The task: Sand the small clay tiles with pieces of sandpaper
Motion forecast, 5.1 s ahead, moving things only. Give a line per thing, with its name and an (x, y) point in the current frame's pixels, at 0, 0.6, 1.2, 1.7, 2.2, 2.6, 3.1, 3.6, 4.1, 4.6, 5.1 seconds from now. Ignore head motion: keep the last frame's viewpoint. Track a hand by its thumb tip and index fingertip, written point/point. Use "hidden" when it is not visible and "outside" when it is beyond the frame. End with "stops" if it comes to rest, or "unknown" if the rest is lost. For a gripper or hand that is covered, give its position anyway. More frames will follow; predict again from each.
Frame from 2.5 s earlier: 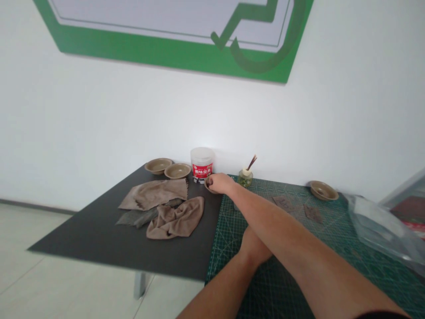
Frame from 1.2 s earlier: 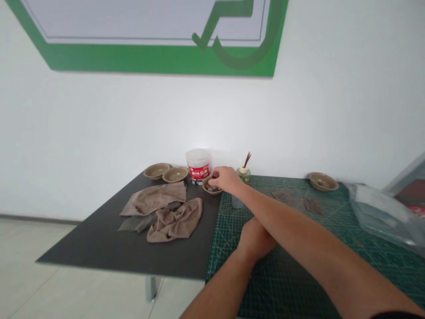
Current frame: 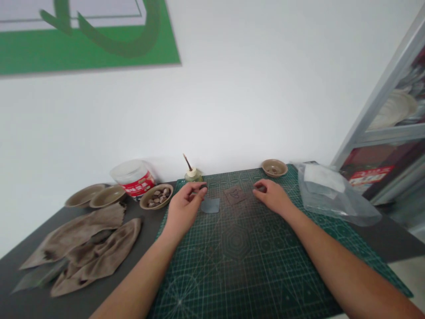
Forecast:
small dark clay tile: (203, 187) (201, 194) (202, 193) (208, 196) (210, 201) (209, 204) (212, 202) stops
gray-brown sandpaper piece: (262, 189) (263, 192) (266, 185) (251, 185) (211, 198) (213, 197) (216, 195) (220, 194) stops
left hand: (206, 190)/(205, 185) (205, 197)/(206, 192) (203, 195)/(203, 190) (209, 198)/(206, 196) (213, 206)/(212, 205) (213, 206)/(212, 204) (212, 205)/(210, 202) (214, 206)/(209, 202) (213, 206)/(210, 208) (213, 206)/(210, 203) (214, 208)/(209, 208)
right hand: (253, 192)/(253, 187) (261, 197)/(260, 189) (266, 188)/(268, 187) (249, 186)/(254, 188) (219, 207)/(208, 196) (221, 208)/(210, 194) (221, 209)/(211, 192) (227, 204)/(218, 187) (220, 211)/(209, 194) (225, 205)/(217, 186) (221, 211)/(211, 191)

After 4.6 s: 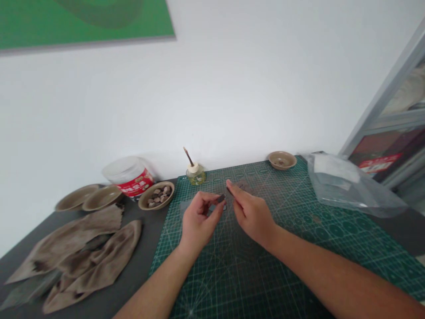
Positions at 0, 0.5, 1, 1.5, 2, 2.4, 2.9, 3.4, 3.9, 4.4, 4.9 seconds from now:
gray-brown sandpaper piece: (230, 192) (232, 191) (234, 190) (230, 198) (230, 196) (229, 194) (229, 192) (231, 191) (233, 191) (235, 199) (239, 195)
right hand: (235, 202)/(225, 182) (231, 209)/(220, 187) (238, 198)/(229, 182) (234, 204)/(223, 194) (230, 210)/(218, 194) (231, 208)/(219, 191) (236, 202)/(225, 186) (231, 209)/(219, 189) (237, 196)/(229, 185) (237, 197)/(243, 194) (236, 198)/(236, 195)

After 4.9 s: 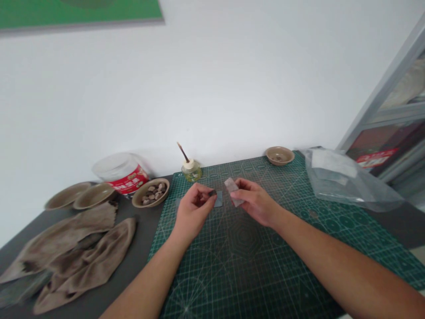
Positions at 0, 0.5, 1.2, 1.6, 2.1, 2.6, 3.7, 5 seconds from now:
small dark clay tile: (212, 192) (220, 194) (221, 198) (223, 199) (221, 196) (222, 199) (222, 198) (218, 201)
gray-brown sandpaper piece: (234, 191) (228, 189) (228, 194) (229, 195) (229, 194) (228, 195) (229, 193) (234, 201)
left hand: (216, 197)/(212, 196) (222, 200)/(222, 194) (220, 203)/(221, 204) (219, 204)/(222, 206) (221, 202)/(219, 207) (222, 205)/(223, 209) (221, 204)/(218, 210) (223, 207)/(220, 205)
right hand: (231, 195)/(232, 192) (228, 194)/(229, 188) (227, 198)/(225, 199) (227, 196)/(226, 199) (226, 196)/(224, 199) (227, 197)/(226, 200) (227, 195)/(224, 199) (224, 205)/(223, 202)

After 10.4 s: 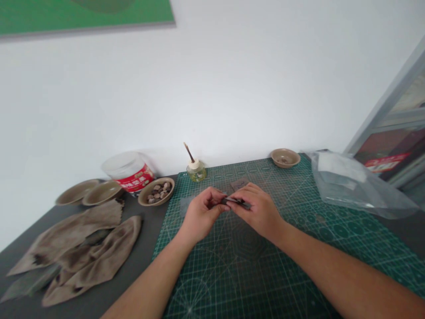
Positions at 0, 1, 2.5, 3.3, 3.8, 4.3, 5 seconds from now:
gray-brown sandpaper piece: (239, 202) (238, 202) (240, 204) (239, 203) (239, 203) (239, 205) (240, 188)
left hand: (229, 206)/(223, 202) (229, 207)/(224, 202) (229, 207)/(223, 202) (229, 208)/(223, 202) (229, 208)/(224, 201) (229, 208)/(223, 202) (221, 193)/(222, 190)
right hand: (230, 204)/(229, 203) (230, 204)/(227, 203) (231, 204)/(227, 202) (231, 204)/(228, 203) (231, 205)/(229, 204) (231, 206)/(228, 204) (239, 192)/(238, 193)

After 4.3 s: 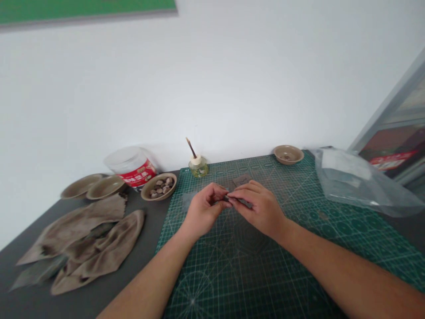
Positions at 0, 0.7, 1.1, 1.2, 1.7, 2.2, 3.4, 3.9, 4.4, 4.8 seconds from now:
gray-brown sandpaper piece: (242, 201) (243, 184) (243, 185) (243, 185) (240, 188) stops
left hand: (231, 204)/(226, 198) (223, 189)/(225, 186) (225, 192)/(224, 189) (226, 193)/(223, 190) (230, 196)/(225, 195) (230, 197)/(226, 196) (230, 197)/(226, 196) (231, 197)/(226, 196) (232, 199)/(227, 197) (231, 200)/(228, 201)
right hand: (234, 202)/(231, 200) (242, 188)/(241, 189) (243, 189)/(242, 188) (243, 189)/(242, 190) (239, 193)/(238, 194) (238, 193)/(237, 194) (239, 193)/(238, 194) (239, 194)/(241, 186) (235, 194)/(235, 193) (234, 194)/(235, 193)

